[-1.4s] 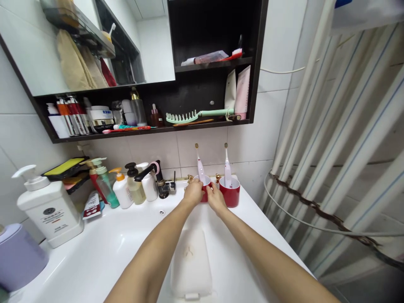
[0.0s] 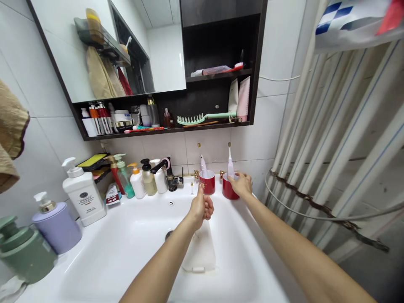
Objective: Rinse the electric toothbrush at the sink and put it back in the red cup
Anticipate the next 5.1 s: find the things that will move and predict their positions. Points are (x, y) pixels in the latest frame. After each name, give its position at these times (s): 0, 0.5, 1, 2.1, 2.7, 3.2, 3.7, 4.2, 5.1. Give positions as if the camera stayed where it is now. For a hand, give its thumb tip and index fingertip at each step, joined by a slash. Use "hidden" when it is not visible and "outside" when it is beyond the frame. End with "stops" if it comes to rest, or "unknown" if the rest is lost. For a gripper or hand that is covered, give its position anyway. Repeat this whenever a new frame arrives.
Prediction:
Hello Kitty electric toothbrush: (230, 170) (230, 191) (190, 210) (195, 233) (192, 238) (193, 238) (201, 226) (203, 223) (196, 247)
red cup with gold ornament: (230, 188) (238, 209) (205, 232) (200, 222) stops
white toothbrush head: (229, 150) (218, 163) (176, 177) (176, 194) (173, 197) (174, 199) hidden hidden (185, 190)
left hand: (200, 183)/(210, 203) (222, 201)/(217, 196) (191, 199)/(190, 197) (182, 201)/(184, 203) (180, 202)/(181, 204) (179, 203)/(181, 205) (185, 194)/(184, 194) (195, 191)/(192, 189) (180, 201)/(180, 203)
right hand: (230, 172)/(232, 174) (239, 194)/(239, 194) (212, 217)/(208, 208) (194, 241)/(196, 244) (192, 241)/(193, 248) (195, 242)/(197, 249) (200, 233)/(200, 238) (201, 228)/(200, 233) (193, 243)/(198, 254)

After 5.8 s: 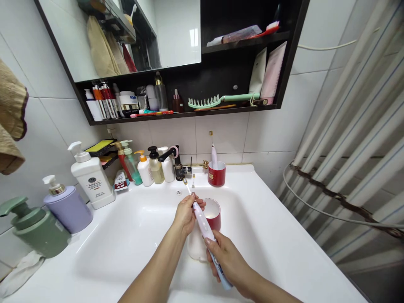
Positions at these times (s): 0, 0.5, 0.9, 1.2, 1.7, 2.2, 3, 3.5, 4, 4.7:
Hello Kitty electric toothbrush: (210, 241) (210, 241) (209, 242) (214, 221) (208, 201) (243, 186) (246, 161) (256, 154) (256, 154) (250, 183)
red cup with gold ornament: (213, 215) (213, 215) (213, 215) (213, 215) (214, 226) (244, 212) (247, 181) (251, 179) (258, 177) (241, 202)
white toothbrush head: (187, 187) (192, 186) (191, 185) (205, 169) (206, 169) (239, 153) (245, 139) (251, 137) (251, 137) (253, 149)
left hand: (195, 194)/(197, 198) (199, 193)/(201, 200) (198, 193)/(200, 200) (197, 192)/(201, 196) (207, 227)/(213, 222) (237, 209)/(244, 210) (242, 177)/(246, 169) (232, 165)/(205, 140) (206, 154)/(223, 180) (213, 189)/(215, 193)
right hand: (205, 236)/(207, 246) (204, 234)/(207, 245) (206, 232)/(204, 243) (211, 207)/(206, 213) (206, 197)/(207, 204) (238, 182)/(234, 183) (248, 158)/(250, 155) (228, 162)/(238, 137) (237, 155)/(235, 176) (240, 201)/(243, 202)

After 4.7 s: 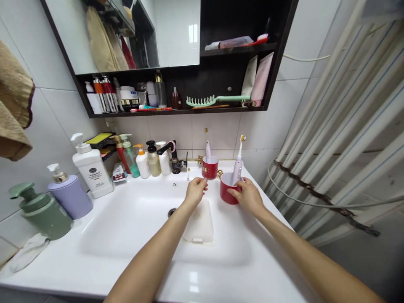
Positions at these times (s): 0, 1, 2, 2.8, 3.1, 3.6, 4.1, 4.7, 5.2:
Hello Kitty electric toothbrush: (237, 173) (196, 186) (194, 207) (203, 197) (206, 193) (209, 190) (203, 201) (193, 208) (196, 209)
red cup with gold ornament: (230, 190) (203, 200) stops
white toothbrush head: (188, 173) (188, 173) (188, 173) (188, 173) (188, 173) (189, 170) (184, 174) (174, 177) (178, 176)
white toothbrush head: (242, 145) (174, 153) (177, 174) (192, 170) (197, 169) (195, 173) stops
left hand: (207, 179)/(208, 183) (196, 176)/(191, 175) (182, 180)/(184, 183) unknown
right hand: (229, 189)/(231, 190) (201, 200)/(202, 187) (196, 211)/(195, 216) (202, 205)/(197, 205) (202, 204)/(197, 200) (207, 199)/(201, 198) (202, 205)/(198, 205) (196, 213)/(192, 209) (196, 213)/(193, 207)

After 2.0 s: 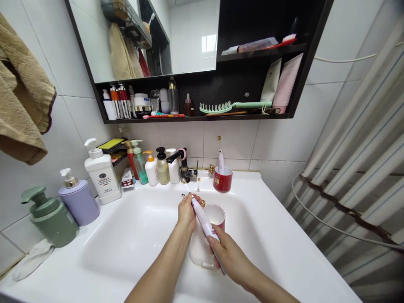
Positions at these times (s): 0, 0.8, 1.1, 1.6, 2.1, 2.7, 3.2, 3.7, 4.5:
Hello Kitty electric toothbrush: (208, 231) (219, 221) (223, 217) (227, 213) (219, 226) (206, 233) (210, 234) stops
white toothbrush head: (199, 182) (199, 182) (199, 182) (199, 180) (194, 185) (183, 187) (188, 187) (186, 185) (187, 183)
white toothbrush head: (187, 187) (203, 181) (207, 180) (205, 185) stops
right hand: (209, 235)/(206, 240) (216, 228)/(209, 226) (216, 226)/(209, 220) (222, 221)/(214, 218) (216, 227)/(210, 226) (208, 237)/(203, 229) (208, 236)/(204, 227) (207, 236)/(202, 229) (208, 235)/(202, 232)

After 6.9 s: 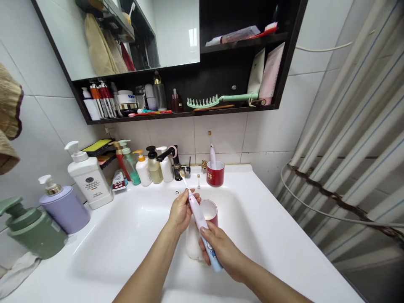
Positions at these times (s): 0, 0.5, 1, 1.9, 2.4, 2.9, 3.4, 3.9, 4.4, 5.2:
pink and blue electric toothbrush: (213, 160) (213, 160) (213, 160) (213, 160) (213, 160) (213, 160) (214, 154) (210, 191) (210, 195) (205, 230)
Hello Kitty electric toothbrush: (204, 229) (209, 228) (222, 237) (218, 201) (208, 202) (247, 167) (239, 161) stops
red cup with gold ornament: (215, 174) (215, 174) (215, 174) (215, 174) (215, 174) (215, 174) (216, 193) (217, 213) (213, 214) (213, 214)
red cup with gold ornament: (210, 214) (210, 214) (210, 214) (210, 214) (214, 224) (249, 191) (239, 178) stops
white toothbrush head: (210, 138) (210, 138) (210, 138) (210, 138) (210, 138) (210, 138) (211, 138) (206, 163) (219, 153) (180, 186)
white toothbrush head: (184, 179) (213, 173) (240, 180) (240, 164) (206, 171) (249, 140) (239, 138) stops
left hand: (189, 190)/(193, 191) (209, 201)/(219, 212) (227, 214)/(234, 222) (213, 212)/(210, 203) (210, 224)/(213, 223) (246, 188)/(246, 188) (229, 173)/(227, 164) (213, 214)/(216, 212) (207, 215)/(209, 207) (189, 193)/(189, 194)
right hand: (202, 225)/(199, 232) (225, 196)/(219, 209) (236, 191)/(229, 196) (225, 185)/(219, 182) (206, 188)/(203, 187) (244, 158)/(239, 159) (241, 152)/(240, 151) (211, 189)/(210, 184) (211, 184)/(209, 183) (202, 228)/(202, 233)

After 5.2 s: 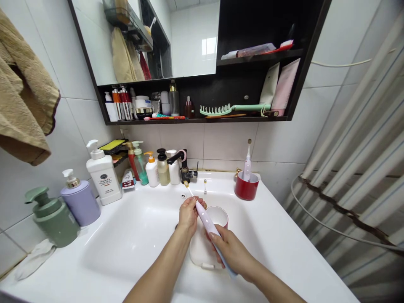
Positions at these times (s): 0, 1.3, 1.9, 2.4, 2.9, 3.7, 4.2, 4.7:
pink and blue electric toothbrush: (213, 236) (220, 222) (221, 223) (223, 233) (214, 245) (216, 238) (217, 241) (220, 219)
white toothbrush head: (189, 190) (213, 182) (212, 186) stops
white toothbrush head: (205, 186) hidden (208, 186) (191, 187) (186, 195) (196, 186) (197, 186) (228, 169)
left hand: (197, 198)/(197, 199) (214, 187)/(214, 187) (205, 189)/(205, 189) (191, 186)/(195, 186) (186, 192)/(188, 190) (203, 195)/(203, 197) (205, 195)/(205, 198) (205, 197)/(207, 195)
right hand: (210, 233)/(210, 239) (219, 232)/(213, 231) (218, 230)/(212, 229) (219, 231)/(214, 232) (211, 240)/(210, 249) (212, 233)/(209, 237) (213, 231)/(211, 241) (220, 206)/(215, 208)

